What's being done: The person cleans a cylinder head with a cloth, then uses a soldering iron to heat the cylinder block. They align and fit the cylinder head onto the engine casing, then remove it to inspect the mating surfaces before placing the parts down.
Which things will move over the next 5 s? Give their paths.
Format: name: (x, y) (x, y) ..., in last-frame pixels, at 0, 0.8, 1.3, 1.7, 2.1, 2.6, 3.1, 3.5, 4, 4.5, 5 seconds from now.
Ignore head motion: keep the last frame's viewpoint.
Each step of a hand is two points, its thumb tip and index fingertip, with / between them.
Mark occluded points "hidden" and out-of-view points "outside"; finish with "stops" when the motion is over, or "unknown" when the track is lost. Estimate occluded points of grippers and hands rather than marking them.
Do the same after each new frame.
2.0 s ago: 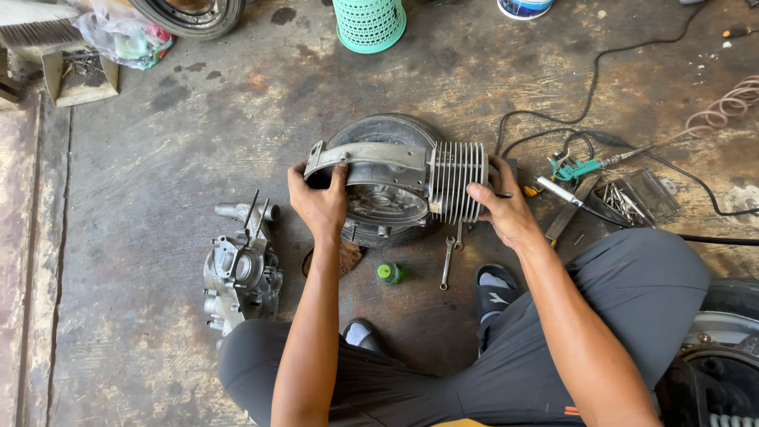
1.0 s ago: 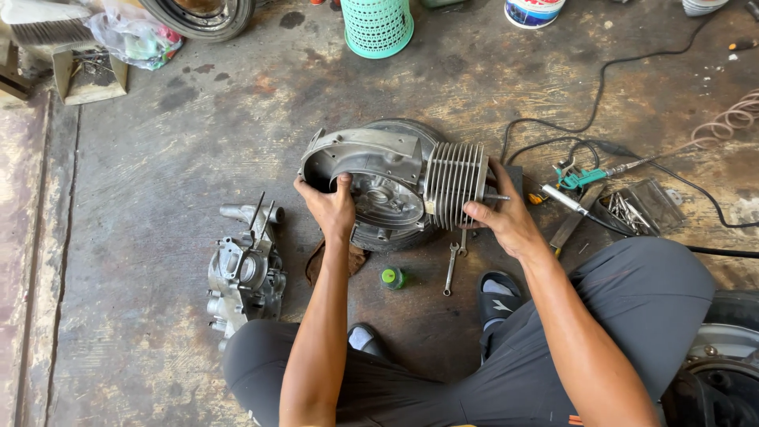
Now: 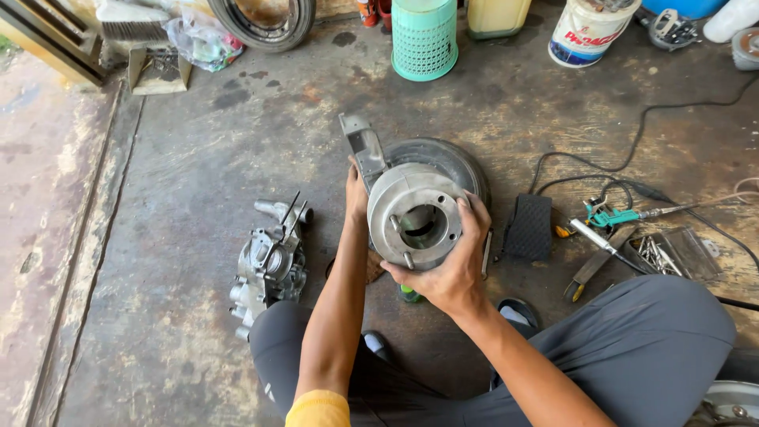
finned metal engine cylinder: (416, 215) (404, 221) (382, 233) (351, 250) (343, 245) (339, 170) (333, 185) (340, 195) (347, 202) (348, 206) (351, 200)
large silver engine casing half: (369, 160) (360, 165) (343, 175) (323, 187) (364, 194) (423, 198) (445, 200) (449, 218) (457, 221) (469, 228) (468, 221)
left hand: (355, 151)/(366, 158) (328, 166)/(355, 168) (341, 252)/(344, 209) (293, 264)/(320, 249) (276, 246)/(305, 234) (240, 178)/(300, 164) (278, 200)/(318, 191) (287, 207)/(336, 189) (301, 225)/(349, 193) (304, 233)/(334, 195) (303, 228)/(341, 190)
right hand: (379, 261)/(457, 199) (379, 271)/(440, 206) (357, 286)/(415, 218) (393, 197)/(397, 187) (377, 190)/(378, 200) (436, 189)/(446, 191) (469, 233)/(498, 182) (469, 249)/(502, 207) (493, 268)/(511, 193) (507, 301)/(537, 225) (501, 283)/(528, 203)

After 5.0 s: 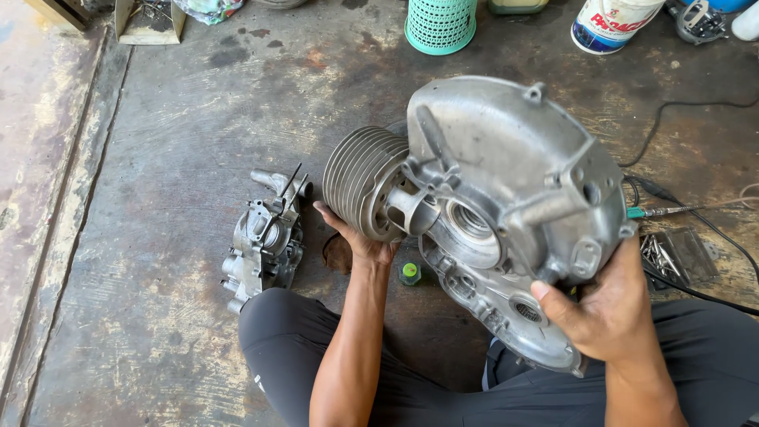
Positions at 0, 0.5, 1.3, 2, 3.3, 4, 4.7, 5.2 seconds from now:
left hand: (316, 211)/(356, 172) (332, 191)/(368, 166) (335, 193)/(375, 168) (336, 201)/(370, 171) stops
right hand: (540, 291)/(580, 206) (537, 243)/(555, 190) (544, 246)/(566, 192) (535, 248)/(559, 203) (531, 254)/(555, 194) (533, 254)/(557, 199) stops

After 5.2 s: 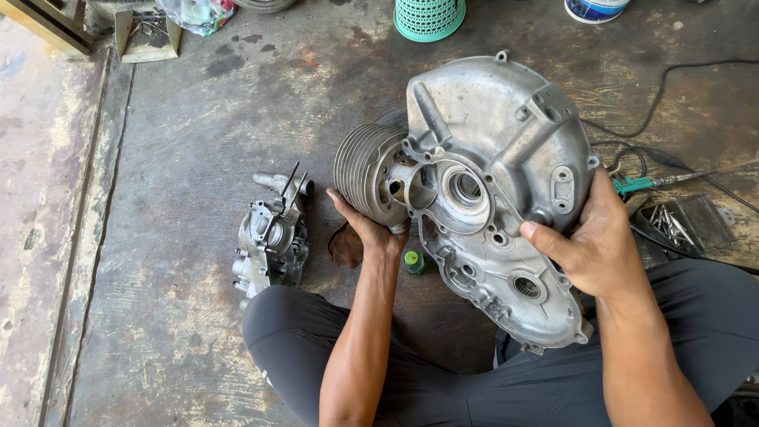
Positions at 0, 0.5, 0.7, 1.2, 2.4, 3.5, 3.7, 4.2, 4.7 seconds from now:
large silver engine casing half: (497, 199) (495, 201) (502, 204) (500, 205) (497, 200) (519, 190) (527, 187) stops
right hand: (531, 233)/(549, 173) (527, 240)/(547, 180) (535, 242)/(556, 180) (531, 250)/(553, 176) (544, 253)/(562, 179) (577, 227)/(585, 164) (587, 222)/(591, 154) (590, 220)/(594, 153) (592, 210)/(587, 156)

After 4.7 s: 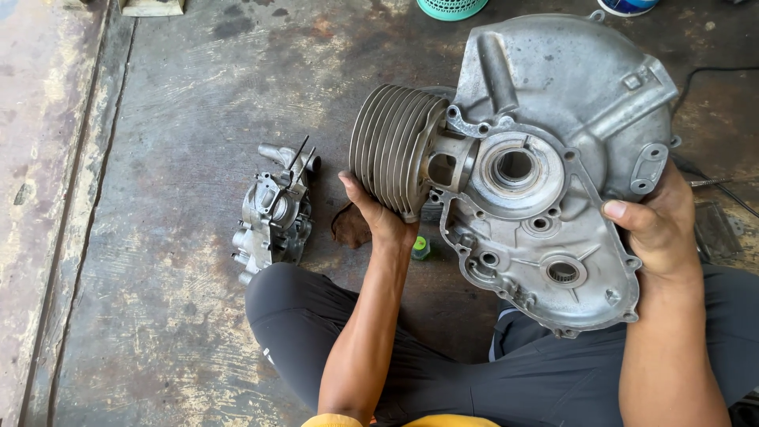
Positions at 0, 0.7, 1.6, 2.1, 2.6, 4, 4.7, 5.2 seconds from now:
finned metal engine cylinder: (396, 149) (406, 152) (407, 155) (395, 158) (390, 164) (383, 166) (387, 162) (390, 160)
large silver engine casing half: (553, 173) (558, 173) (555, 178) (553, 187) (532, 206) (517, 211) (528, 198) (529, 199)
right hand: (620, 207)/(620, 150) (629, 199)/(615, 149) (630, 199)/(612, 152) (614, 220)/(617, 161) (553, 271)/(597, 191) (541, 294)/(584, 225) (566, 272)/(598, 220) (552, 266)/(610, 182)

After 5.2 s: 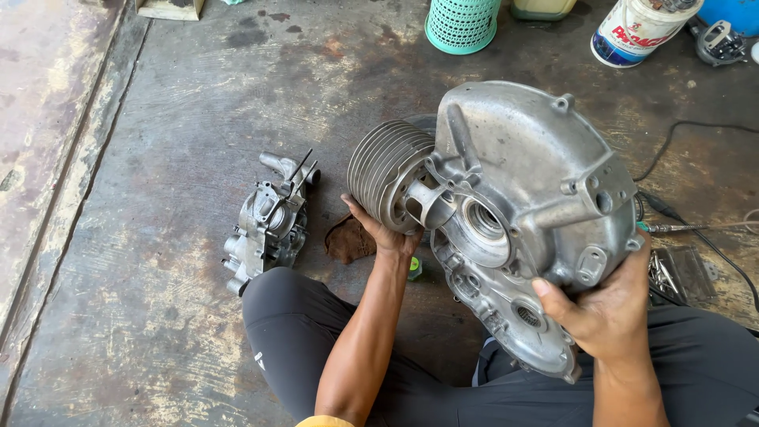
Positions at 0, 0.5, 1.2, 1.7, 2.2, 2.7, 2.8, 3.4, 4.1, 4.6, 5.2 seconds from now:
finned metal engine cylinder: (393, 176) (394, 168) (397, 167) (391, 161) (382, 152) (381, 154) (382, 153) (349, 148) (365, 153) (431, 171) (471, 175)
large silver engine casing half: (525, 225) (528, 215) (528, 211) (538, 216) (570, 225) (574, 228) (574, 227) (593, 225) (598, 226) (660, 197) (713, 193)
left hand: (344, 201)/(378, 167) (352, 199)/(386, 172) (351, 194)/(381, 166) (345, 186)/(378, 159) (338, 171)/(368, 145) (338, 172)/(363, 147) (337, 173)/(363, 147) (312, 175)/(333, 147) (325, 175)/(351, 150) (442, 185)/(408, 173) (491, 207)/(455, 184)
right hand: (543, 291)/(602, 216) (542, 266)/(588, 206) (546, 251)/(580, 199) (560, 254)/(594, 206) (597, 259)/(630, 212) (601, 263)/(634, 213) (600, 264)/(634, 212) (608, 253)/(652, 219) (609, 250)/(663, 217) (638, 227)/(712, 205) (695, 222)/outside

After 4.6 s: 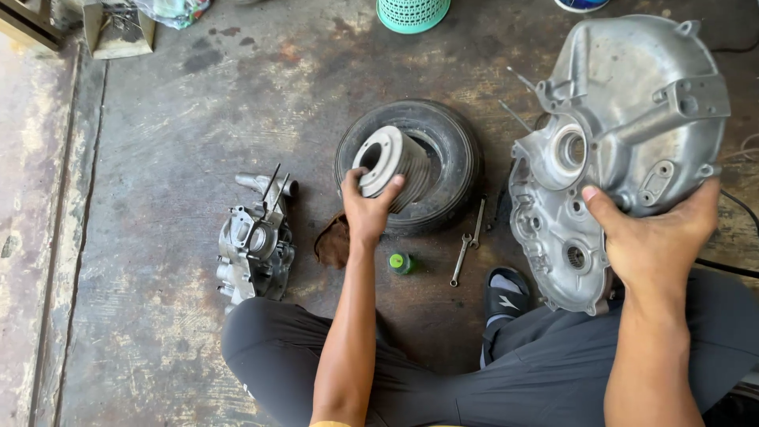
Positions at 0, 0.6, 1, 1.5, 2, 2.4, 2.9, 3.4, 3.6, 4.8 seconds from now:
finned metal engine cylinder: (390, 167) (432, 163) (458, 154) (444, 162) (415, 167) (408, 159) (504, 111) (510, 114) (508, 120) hidden
large silver engine casing half: (614, 157) (667, 144) (691, 147) (628, 161) (595, 157) (604, 145) (717, 129) (713, 139) (705, 138) (555, 144)
left hand: (402, 180)/(369, 173) (457, 192)/(419, 175) (484, 184)/(446, 170) (471, 194)/(436, 178) (447, 196)/(407, 184) (440, 185)/(402, 179) (526, 144)/(494, 124) (525, 139)/(502, 117) (525, 144)/(501, 121) (461, 165)/(457, 168)
right hand: (598, 192)/(667, 157) (655, 176)/(746, 141) (665, 180)/(735, 154) (631, 180)/(671, 167) (601, 177)/(646, 161) (609, 169)/(660, 149) (700, 175)/(748, 158) (694, 185)/(735, 168) (688, 181)/(731, 163) (583, 184)/(597, 157)

